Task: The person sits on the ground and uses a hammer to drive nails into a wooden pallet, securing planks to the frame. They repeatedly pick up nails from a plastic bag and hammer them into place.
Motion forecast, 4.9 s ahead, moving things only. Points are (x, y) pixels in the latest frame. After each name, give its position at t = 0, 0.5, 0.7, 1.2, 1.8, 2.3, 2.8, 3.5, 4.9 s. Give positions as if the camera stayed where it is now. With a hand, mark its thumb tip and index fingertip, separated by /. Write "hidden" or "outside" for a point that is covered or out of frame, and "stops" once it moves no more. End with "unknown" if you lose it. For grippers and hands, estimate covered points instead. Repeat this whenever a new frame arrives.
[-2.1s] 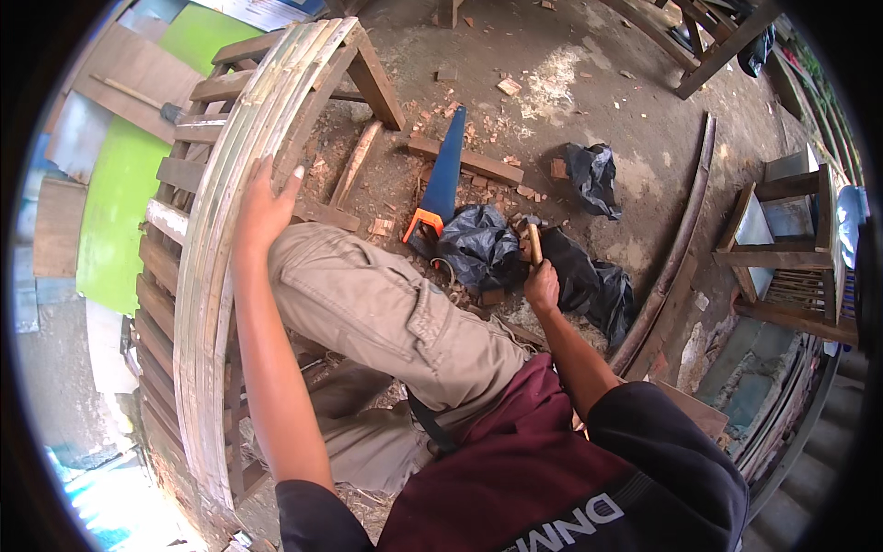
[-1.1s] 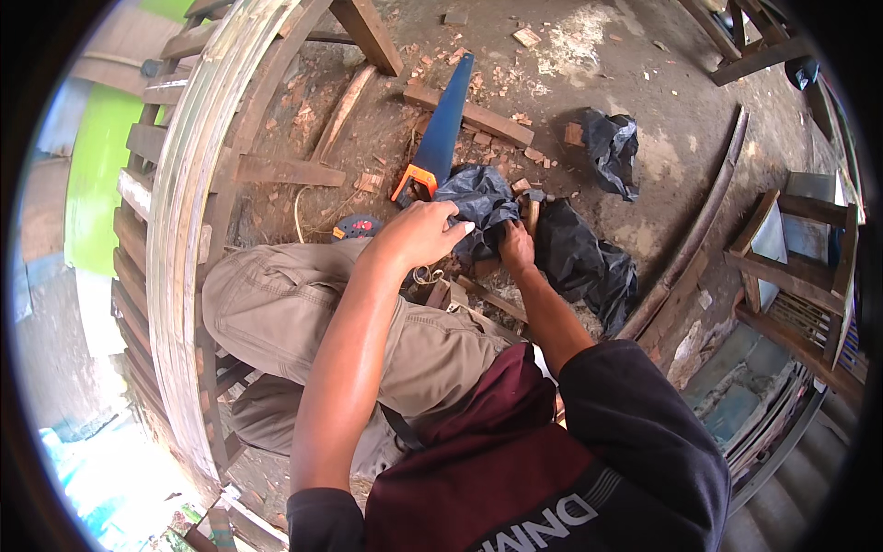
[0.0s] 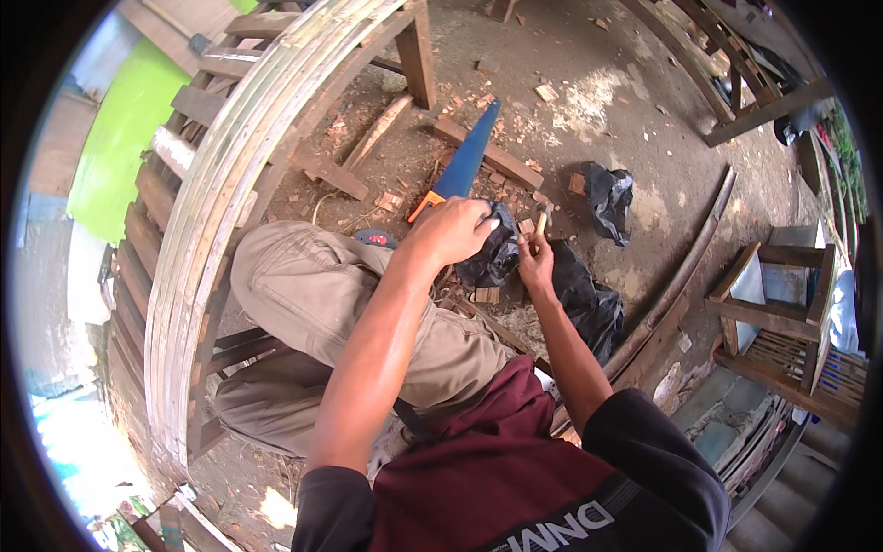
claw hammer with wooden handle: (539, 230) (391, 156) (314, 195) (334, 155) (267, 88) (273, 90) (273, 85) (252, 113) (250, 108)
small metal nail: hidden (367, 172) (292, 213) (193, 199) (203, 168) (227, 130) (229, 128) stops
left hand: (493, 224)/(484, 214) (367, 191)/(351, 164) (291, 226)/(279, 215) (193, 193)/(193, 185) (204, 163)/(204, 162) (226, 127)/(226, 126) (229, 125)/(228, 124) stops
right hand: (520, 238)/(524, 239) (382, 167)/(370, 157) (303, 211)/(291, 206) (305, 176)/(317, 153) (246, 83)/(253, 91) (251, 81)/(259, 83) (252, 78)/(256, 81) (233, 119)/(241, 109) (231, 124)/(236, 104)

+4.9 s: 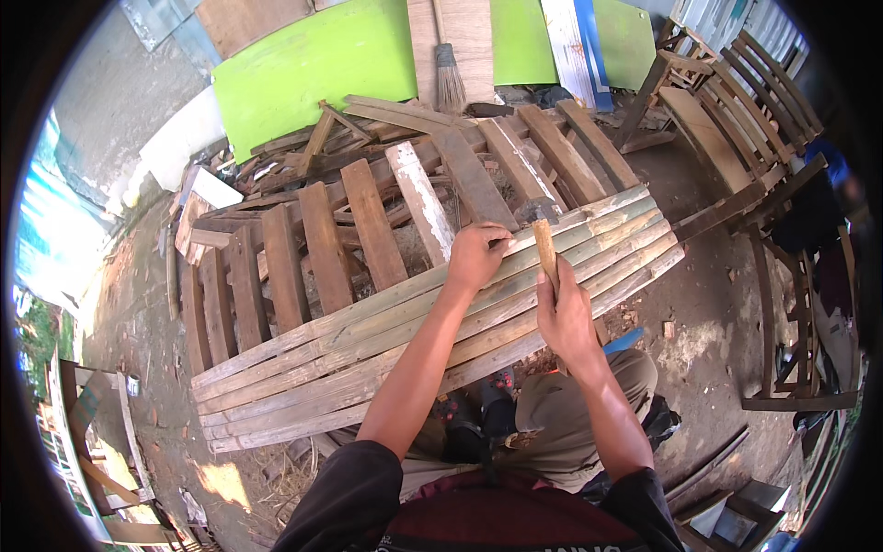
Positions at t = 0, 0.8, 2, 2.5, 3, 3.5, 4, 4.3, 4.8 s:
claw hammer with wooden handle: (548, 262) (552, 278) (552, 259) (548, 263) (548, 264) (552, 262) (533, 276) (568, 254) (573, 262)
left hand: (509, 242)/(508, 234) (508, 238)/(508, 230) (506, 241)/(508, 233) (506, 240)/(507, 231) (506, 241)/(509, 234) (500, 252)/(497, 230) (495, 265)/(485, 233) stops
right hand: (542, 280)/(552, 260) (541, 295)/(537, 278) (551, 284)/(549, 298) (548, 285)/(550, 299) (548, 287)/(551, 303) (552, 294)/(538, 294) (536, 300)/(538, 297) (562, 293)/(551, 274) (559, 301)/(553, 296)

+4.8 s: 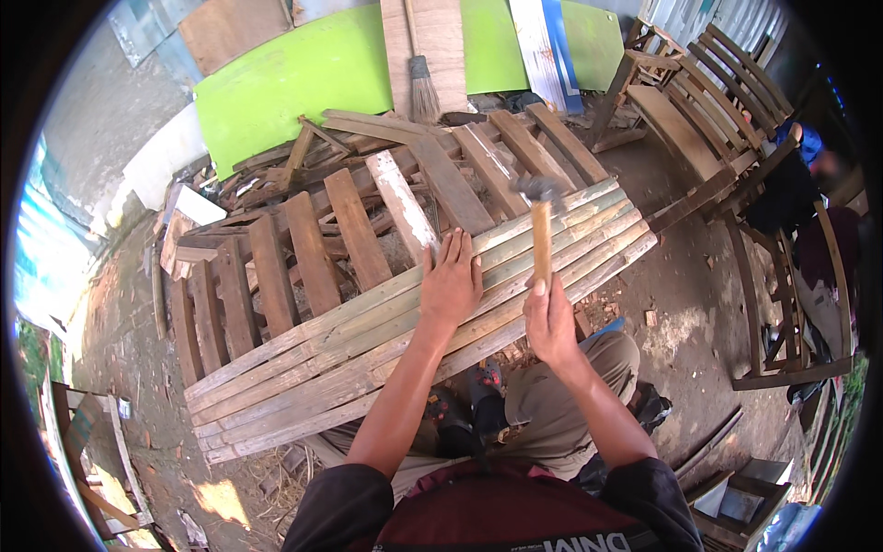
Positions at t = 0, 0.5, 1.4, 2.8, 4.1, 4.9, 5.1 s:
claw hammer with wooden handle: (542, 251) (528, 258) (531, 268) (553, 214) (615, 449) (598, 446) (598, 446)
left hand: (476, 260)/(464, 234) (473, 261)/(462, 235) (470, 260)/(452, 231) (464, 270)/(435, 242) (622, 452)/(630, 446) (552, 437)/(555, 429) (551, 437)/(554, 429)
right hand: (532, 289)/(527, 286) (529, 296)/(527, 302) (547, 295)/(544, 309) (567, 267)/(564, 305) (599, 452)/(587, 457) (552, 436)/(557, 428) (549, 436)/(553, 427)

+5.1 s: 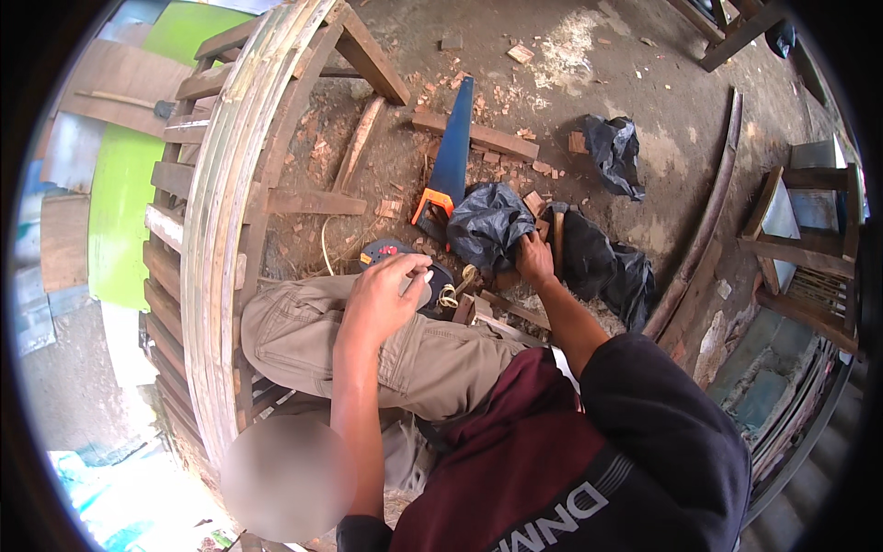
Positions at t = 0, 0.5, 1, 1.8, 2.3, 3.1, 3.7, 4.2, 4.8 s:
claw hammer with wooden handle: (557, 239) (557, 239) (557, 239) (558, 221) (419, 109) (334, 162) (161, 141) (166, 149) (151, 124)
small metal nail: hidden hidden (494, 197) (384, 140) (206, 152) (221, 119) (227, 118) (230, 116) hidden
left hand: (426, 277)/(425, 264) (440, 263)/(433, 254) (494, 197)/(489, 189) (382, 148)/(386, 144) (205, 154)/(207, 148) (220, 119)/(219, 120) (223, 117)/(222, 117) (226, 115)/(224, 115) (242, 142)/(219, 139)
right hand: (525, 253)/(524, 240) (524, 256)/(532, 248) (492, 206)/(486, 206) (549, 228)/(558, 233) (464, 146)/(446, 140) (382, 191)/(379, 186) (225, 135)/(249, 131) (222, 132)/(248, 127) (214, 126)/(244, 128)

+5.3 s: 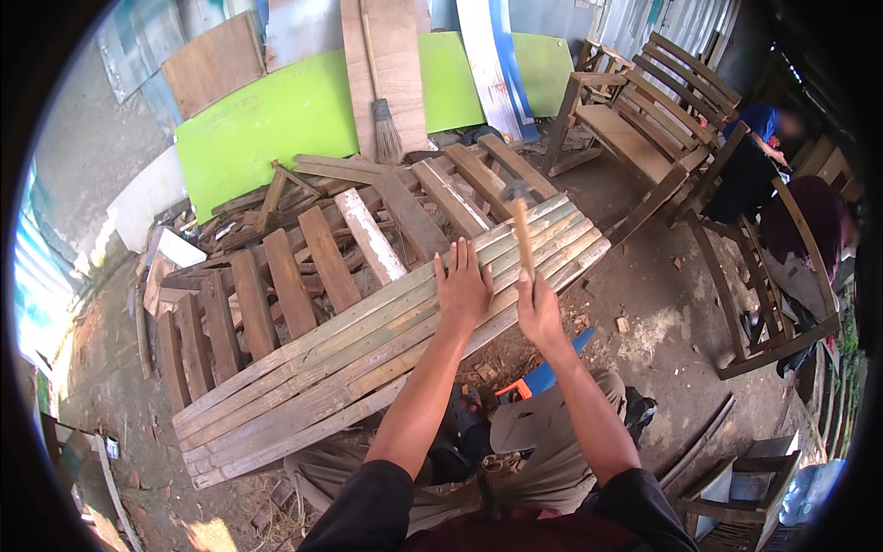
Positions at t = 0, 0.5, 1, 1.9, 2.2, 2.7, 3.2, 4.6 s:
claw hammer with wooden handle: (524, 244) (513, 254) (516, 248) (590, 205) (556, 216) (535, 229) (521, 237) (512, 262)
right hand: (525, 271)/(524, 282) (521, 268)/(524, 277) (522, 276)/(522, 283) (546, 265)/(536, 272) (555, 251)/(542, 278) (543, 270)/(532, 290) (536, 280)/(532, 305) (521, 310)/(535, 294)

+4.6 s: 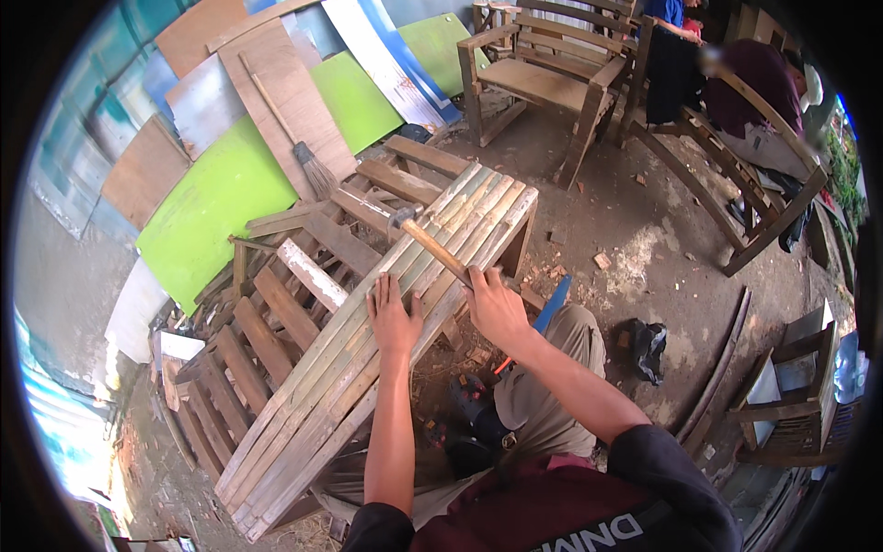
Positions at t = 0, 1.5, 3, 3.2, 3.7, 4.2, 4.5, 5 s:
claw hammer with wooden handle: (436, 250) (446, 277) stops
left hand: (414, 295)/(391, 276) (567, 414)/(564, 398) (558, 405)/(548, 399) (558, 405)/(548, 400) (558, 405)/(547, 397) (557, 404)/(546, 395) (555, 404)/(545, 397) (559, 396)/(548, 391)
right hand: (464, 291)/(475, 270) (562, 412)/(562, 410) (563, 410)/(564, 404) (557, 412)/(564, 404) (557, 408)/(563, 406) (560, 402)/(566, 403) (560, 400)/(567, 402) (570, 403)/(576, 403)

